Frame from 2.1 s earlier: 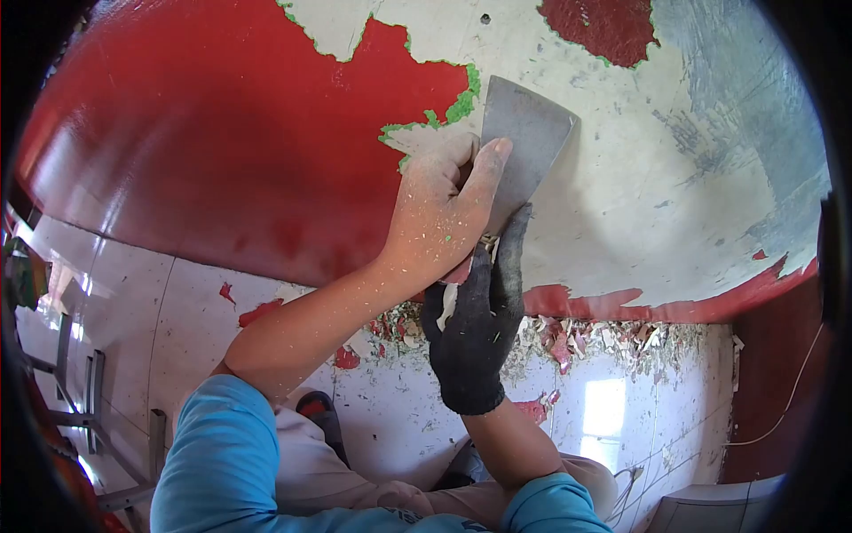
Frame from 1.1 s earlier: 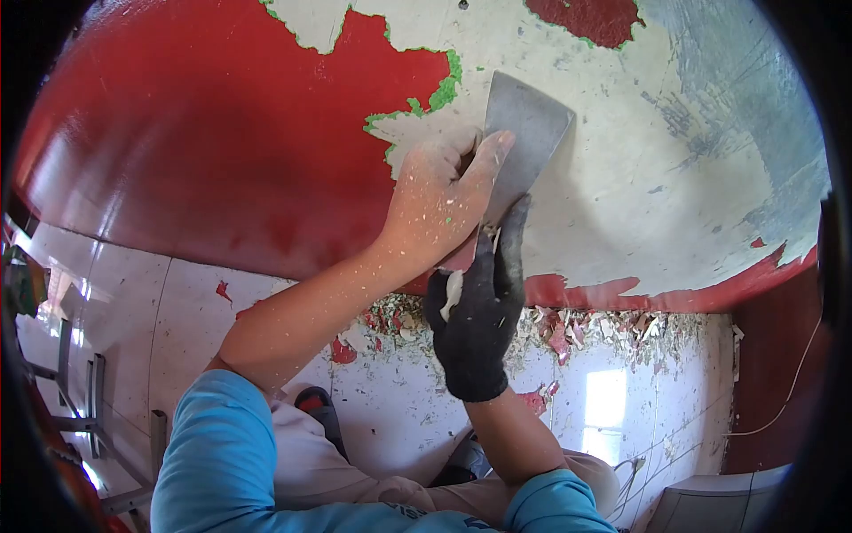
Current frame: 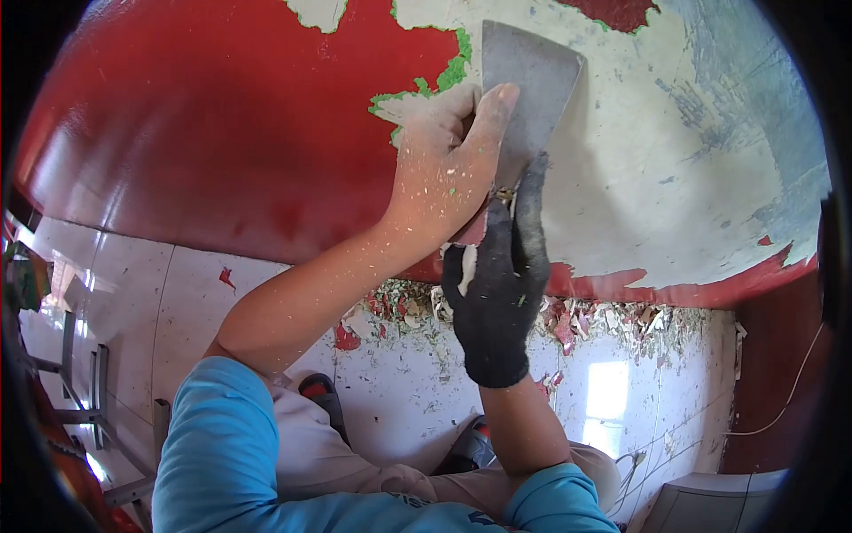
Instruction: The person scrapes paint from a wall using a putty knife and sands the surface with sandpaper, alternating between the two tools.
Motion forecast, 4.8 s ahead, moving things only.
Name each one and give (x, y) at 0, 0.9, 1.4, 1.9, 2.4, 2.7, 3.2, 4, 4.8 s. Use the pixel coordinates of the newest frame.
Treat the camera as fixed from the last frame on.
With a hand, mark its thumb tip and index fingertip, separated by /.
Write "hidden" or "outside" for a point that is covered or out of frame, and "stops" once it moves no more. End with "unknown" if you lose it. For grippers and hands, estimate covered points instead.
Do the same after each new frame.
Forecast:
wide metal putty knife: (527, 113) (545, 130) (551, 141) (552, 144) (604, 152) (605, 154) (607, 152) (604, 161) (588, 146)
folded red sandpaper: (471, 229) (481, 231) (487, 239) (491, 242) (537, 237) (540, 237) (549, 235) (547, 245) (532, 245)
left hand: (505, 99)/(491, 141) (526, 112)/(507, 145) (534, 127)/(517, 162) (539, 126)/(522, 162) (591, 133)/(563, 158) (593, 132)/(565, 162) (594, 134)/(567, 161) (593, 137)/(568, 170) (573, 132)/(552, 171)
right hand: (462, 238)/(511, 192) (465, 242)/(500, 199) (467, 245)/(508, 202) (474, 247)/(516, 201) (514, 241)/(557, 199) (530, 246)/(566, 204) (542, 243)/(568, 202) (549, 244)/(599, 200) (531, 232)/(555, 194)

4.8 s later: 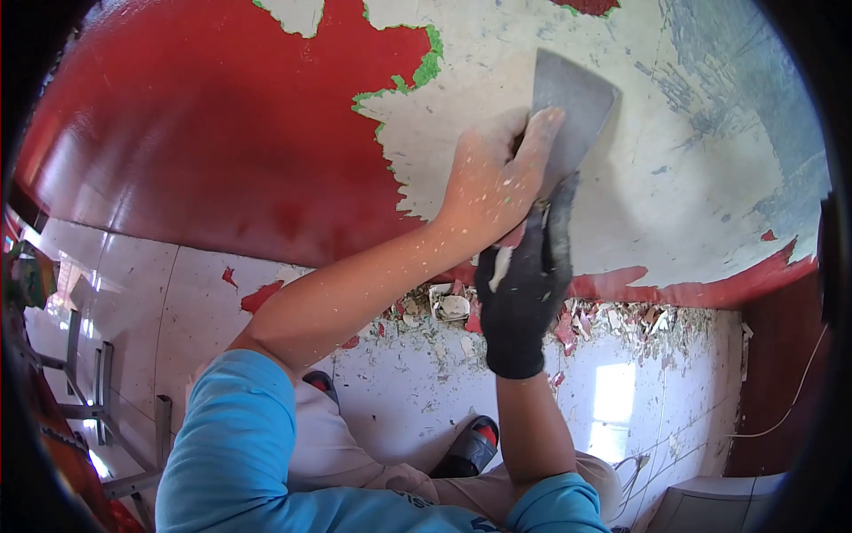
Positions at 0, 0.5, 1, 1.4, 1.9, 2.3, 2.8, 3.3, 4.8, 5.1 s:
wide metal putty knife: (567, 135) (530, 152) (522, 146) (494, 138) (478, 161) (478, 143) (475, 151) (482, 135) stops
folded red sandpaper: (513, 236) (477, 248) (471, 249) (447, 244) (423, 258) (425, 244) (420, 245) (426, 235) (430, 233) (431, 226)
left hand: (550, 120)/(532, 161) (511, 134)/(503, 174) (502, 128)/(501, 171) (472, 121)/(483, 159) (456, 145)/(467, 169) (457, 120)/(468, 158) (454, 131)/(458, 167) (462, 109)/(462, 153) (466, 105)/(463, 154) (467, 96)/(460, 146)
right hand: (513, 224)/(535, 184) (486, 243)/(526, 206) (474, 231)/(514, 191) (460, 228)/(503, 182) (438, 243)/(479, 207) (440, 235)/(487, 190) (435, 240)/(480, 198) (433, 233)/(454, 192) (444, 231)/(482, 191) (446, 221)/(487, 175)

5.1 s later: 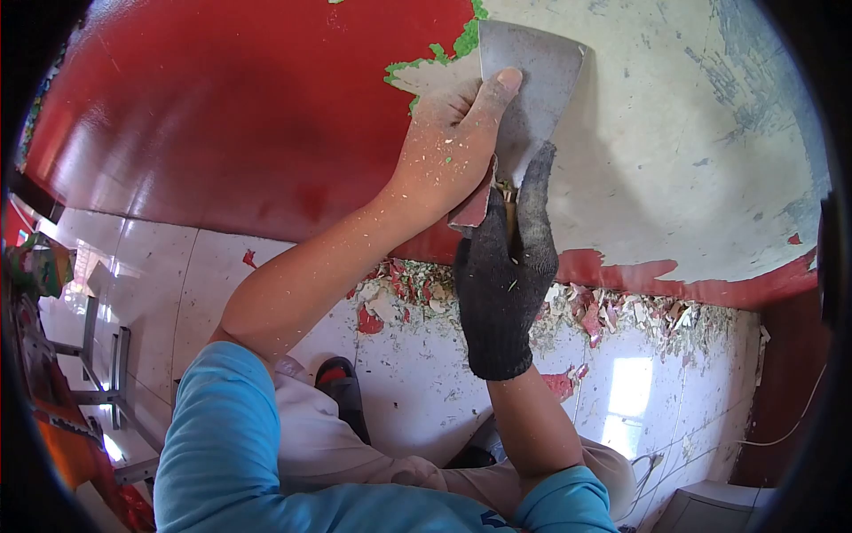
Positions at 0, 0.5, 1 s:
wide metal putty knife: (528, 111) (527, 115) (532, 56)
folded red sandpaper: (473, 209) (469, 223) (481, 179)
left hand: (514, 69)/(504, 123) (505, 82)/(503, 135) (511, 22)/(521, 75)
right hand: (488, 204)/(531, 156) (482, 211)/(531, 164) (489, 184)/(540, 128)

